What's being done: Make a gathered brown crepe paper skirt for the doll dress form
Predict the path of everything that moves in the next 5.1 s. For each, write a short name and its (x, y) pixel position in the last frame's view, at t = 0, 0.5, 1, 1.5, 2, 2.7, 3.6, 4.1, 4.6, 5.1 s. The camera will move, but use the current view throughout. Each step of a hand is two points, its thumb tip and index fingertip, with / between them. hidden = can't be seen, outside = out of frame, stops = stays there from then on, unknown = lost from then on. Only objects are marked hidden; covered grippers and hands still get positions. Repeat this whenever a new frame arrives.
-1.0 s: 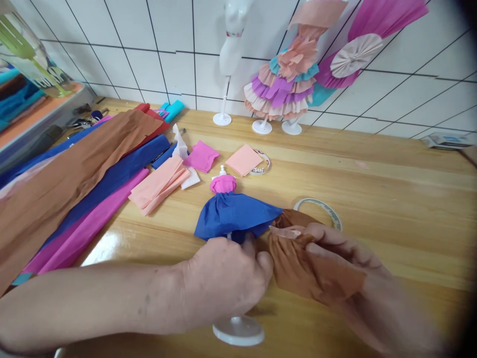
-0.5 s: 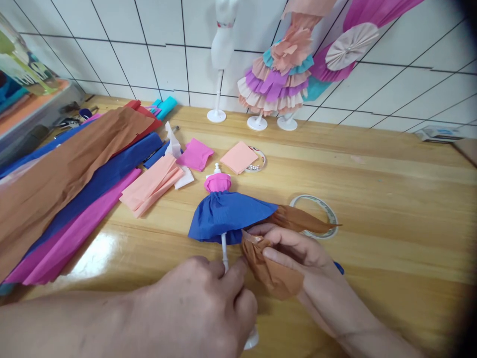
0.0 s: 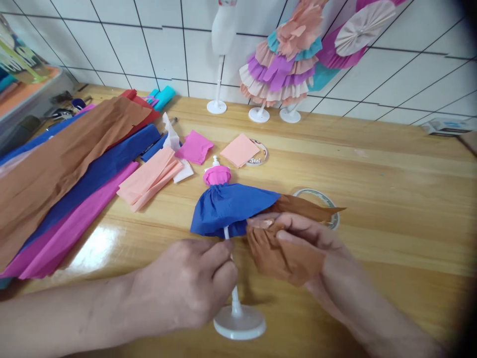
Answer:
gathered brown crepe paper skirt: (285, 251) (262, 252) (264, 235) (256, 252) (248, 258) (284, 229) (263, 248) (268, 237) (269, 234) (260, 248)
left hand: (229, 269)/(220, 287) (206, 259)/(221, 273) (217, 286)/(239, 276) (231, 284)/(233, 283) (236, 287)/(231, 286) (238, 291)/(228, 290) (225, 279)/(216, 267) (236, 272)/(217, 285) (238, 274)/(217, 280) (228, 273)/(215, 275)
right hand: (271, 230)/(269, 233) (258, 234)/(248, 236) (264, 249)/(237, 244) (250, 246)/(235, 237) (256, 254)/(237, 244) (241, 266)/(228, 253) (307, 242)/(300, 219) (249, 272)/(219, 262) (237, 263)/(215, 242) (310, 251)/(292, 227)

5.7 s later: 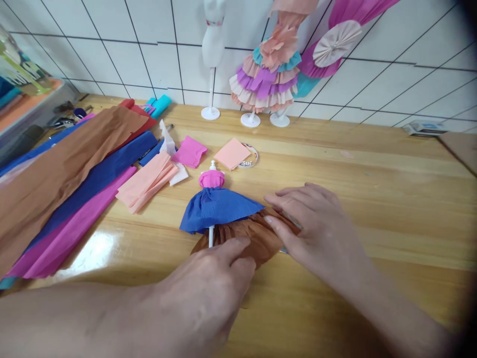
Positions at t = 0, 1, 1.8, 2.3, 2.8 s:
gathered brown crepe paper skirt: (252, 239) (269, 243) (271, 242) (267, 247) (273, 253)
left hand: (238, 296)/(260, 290) (262, 230)/(266, 236) (251, 227)/(262, 239) (252, 234)/(260, 247) (264, 242)/(257, 260)
right hand: (272, 209)/(266, 204) (268, 222)/(259, 227) (266, 207)/(266, 218) (256, 221)/(258, 223) (261, 214)/(267, 228)

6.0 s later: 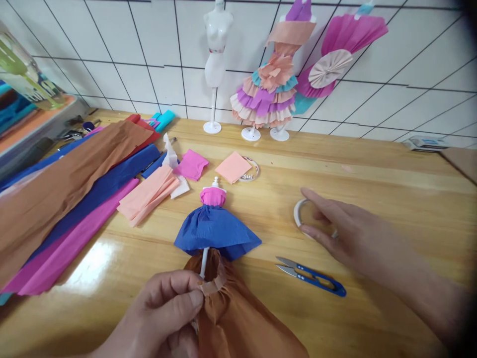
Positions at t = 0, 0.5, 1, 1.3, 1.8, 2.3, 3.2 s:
gathered brown crepe paper skirt: (242, 320) (249, 316) (282, 321) (282, 330) (226, 319) (214, 353) (227, 355)
right hand: (305, 224)/(298, 196) (257, 331)/(237, 250) unknown

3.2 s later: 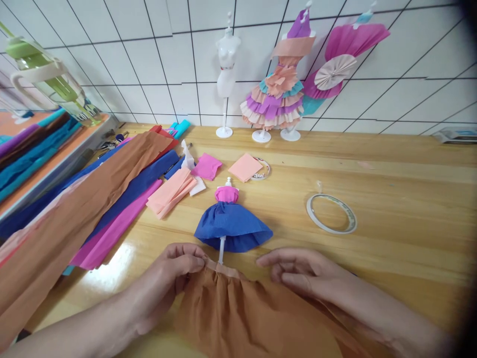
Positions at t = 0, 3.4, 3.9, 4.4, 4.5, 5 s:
gathered brown crepe paper skirt: (246, 316) hidden hidden outside outside outside
left hand: (208, 262)/(204, 262) outside unknown

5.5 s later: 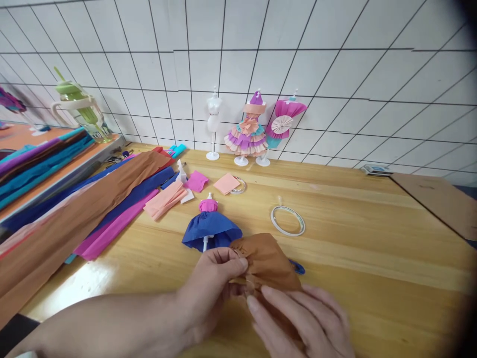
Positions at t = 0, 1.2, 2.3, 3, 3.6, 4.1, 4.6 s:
gathered brown crepe paper skirt: (268, 268) (262, 299) (286, 325) (280, 316) (242, 286) (250, 275) (249, 305)
left hand: (254, 260)/(240, 268) (264, 278)/(246, 302) (248, 295)/(225, 292) (251, 316)/(222, 306) (220, 288)/(233, 287) (249, 294)/(254, 295) (241, 291)/(242, 303)

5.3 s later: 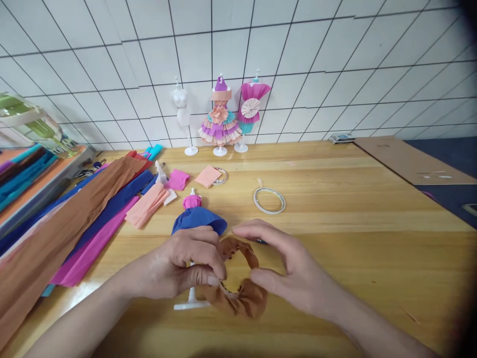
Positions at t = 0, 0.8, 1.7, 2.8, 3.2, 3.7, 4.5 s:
gathered brown crepe paper skirt: (242, 293) (241, 290) (225, 267) (208, 251) (212, 254) stops
doll dress form with pink top and blue skirt: (195, 221) (195, 221) (195, 221) (183, 230) (181, 229) (176, 229) (173, 228)
left hand: (226, 277)/(221, 290) (237, 264)/(204, 254) (221, 290)/(209, 244) (211, 289)/(211, 280) (221, 292)/(208, 259) (209, 315)/(197, 299) (194, 329)/(201, 301)
right hand: (252, 263)/(237, 234) (237, 252)/(235, 267) (224, 235)/(229, 242) (227, 237)/(221, 238) (227, 237)/(223, 237) (225, 236)/(219, 237) (218, 233)/(219, 231)

